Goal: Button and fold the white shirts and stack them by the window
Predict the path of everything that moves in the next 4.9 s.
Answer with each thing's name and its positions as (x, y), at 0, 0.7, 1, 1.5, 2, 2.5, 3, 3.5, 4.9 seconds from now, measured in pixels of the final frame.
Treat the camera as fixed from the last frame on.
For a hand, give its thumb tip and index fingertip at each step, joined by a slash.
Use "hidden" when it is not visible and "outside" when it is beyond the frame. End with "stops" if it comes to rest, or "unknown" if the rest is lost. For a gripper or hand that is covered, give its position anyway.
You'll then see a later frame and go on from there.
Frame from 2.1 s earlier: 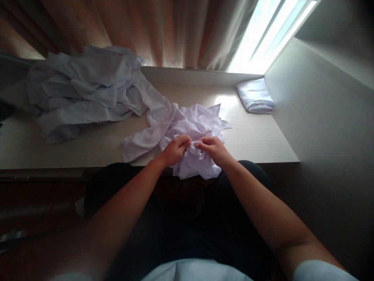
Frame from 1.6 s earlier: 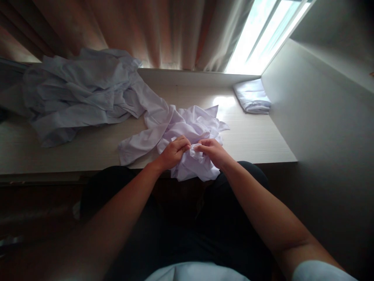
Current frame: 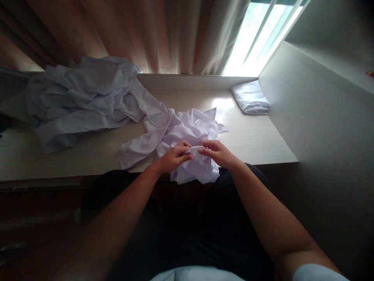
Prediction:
white long-sleeved button-up shirt: (191, 141) (189, 142) (189, 144) (190, 148) (190, 146) (191, 160) (193, 158) (193, 159) (172, 185)
left hand: (194, 157)/(193, 161) (188, 150)/(189, 150) (174, 146)/(170, 129) (146, 134)/(146, 132) (173, 170)/(178, 159) (180, 192)/(179, 189) (192, 110)/(199, 106) (194, 135)/(189, 135) (161, 130)/(159, 118)
right hand: (198, 151)/(202, 156) (202, 142)/(204, 149) (233, 120)/(227, 127) (287, 136)/(289, 142) unknown

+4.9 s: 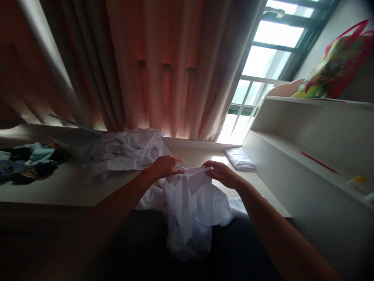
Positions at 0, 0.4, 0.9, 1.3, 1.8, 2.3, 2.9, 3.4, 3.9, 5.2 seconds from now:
white long-sleeved button-up shirt: (190, 205) (192, 208) (193, 205) (195, 203) (194, 207) (200, 203) (205, 200) (207, 186) (209, 172) (196, 191)
left hand: (184, 173)/(182, 166) (192, 182)/(189, 179) (186, 173)/(179, 175) (182, 170)/(187, 172) (182, 177)/(177, 176) (169, 171)/(160, 175) (167, 160)/(161, 165) unknown
right hand: (206, 173)/(203, 172) (210, 178)/(201, 173) (211, 176)/(215, 179) (218, 172)/(221, 174) (215, 209)/(209, 203) (229, 178)/(234, 182) (251, 164)/(250, 168) unknown

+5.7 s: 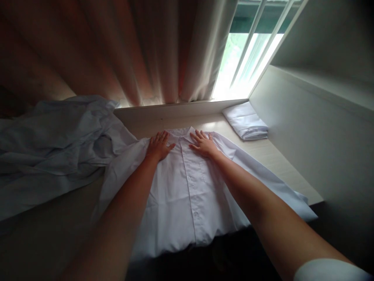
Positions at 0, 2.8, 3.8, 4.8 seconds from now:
white long-sleeved button-up shirt: (188, 190) (187, 188) (178, 201) (176, 202)
left hand: (174, 144)/(168, 133) (163, 225)/(169, 195) (152, 242)/(164, 202) (158, 216)/(162, 193)
right hand: (190, 145)/(191, 134) (303, 216)/(278, 212) outside outside

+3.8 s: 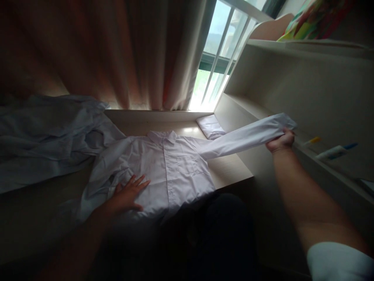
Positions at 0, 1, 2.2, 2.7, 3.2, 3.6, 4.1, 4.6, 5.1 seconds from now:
white long-sleeved button-up shirt: (161, 175) (160, 174) (160, 177) (153, 178) (148, 184) (145, 183) (160, 176) (164, 175) (165, 176)
left hand: (139, 208)/(149, 182) (145, 188)/(147, 174) (126, 169)/(129, 166) (122, 171)/(126, 169) (119, 168)/(123, 167) (124, 164)/(127, 163) (129, 166)/(127, 156) (137, 168)/(137, 160) (136, 168)/(135, 160)
right hand: (283, 126)/(285, 123) (285, 120)/(285, 118) (259, 91)/(250, 86) (186, 105)/(182, 101) (132, 139)/(130, 136) (136, 159)/(131, 149) (194, 162)/(191, 149) (203, 162)/(206, 153) (202, 149)/(202, 151)

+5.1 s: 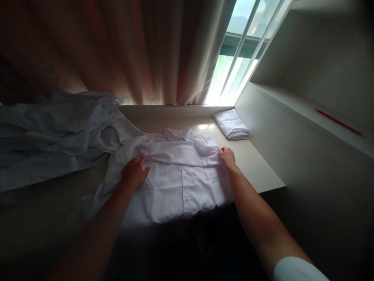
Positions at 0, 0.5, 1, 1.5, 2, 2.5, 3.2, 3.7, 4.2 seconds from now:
left hand: (148, 167)/(147, 158) (147, 165)/(146, 157) (152, 158)/(151, 148) (139, 154)/(143, 151) (145, 156)/(142, 153) (150, 160)/(149, 156) (148, 160)/(146, 159) (148, 159)/(142, 153) (145, 158)/(140, 148)
right hand: (220, 149)/(220, 151) (221, 144)/(223, 142) (214, 148)/(212, 147) (223, 141)/(224, 138) (217, 147)/(220, 146) (219, 146)/(221, 148) (219, 145)/(223, 142) (223, 142)/(226, 137) (198, 153)/(204, 146)

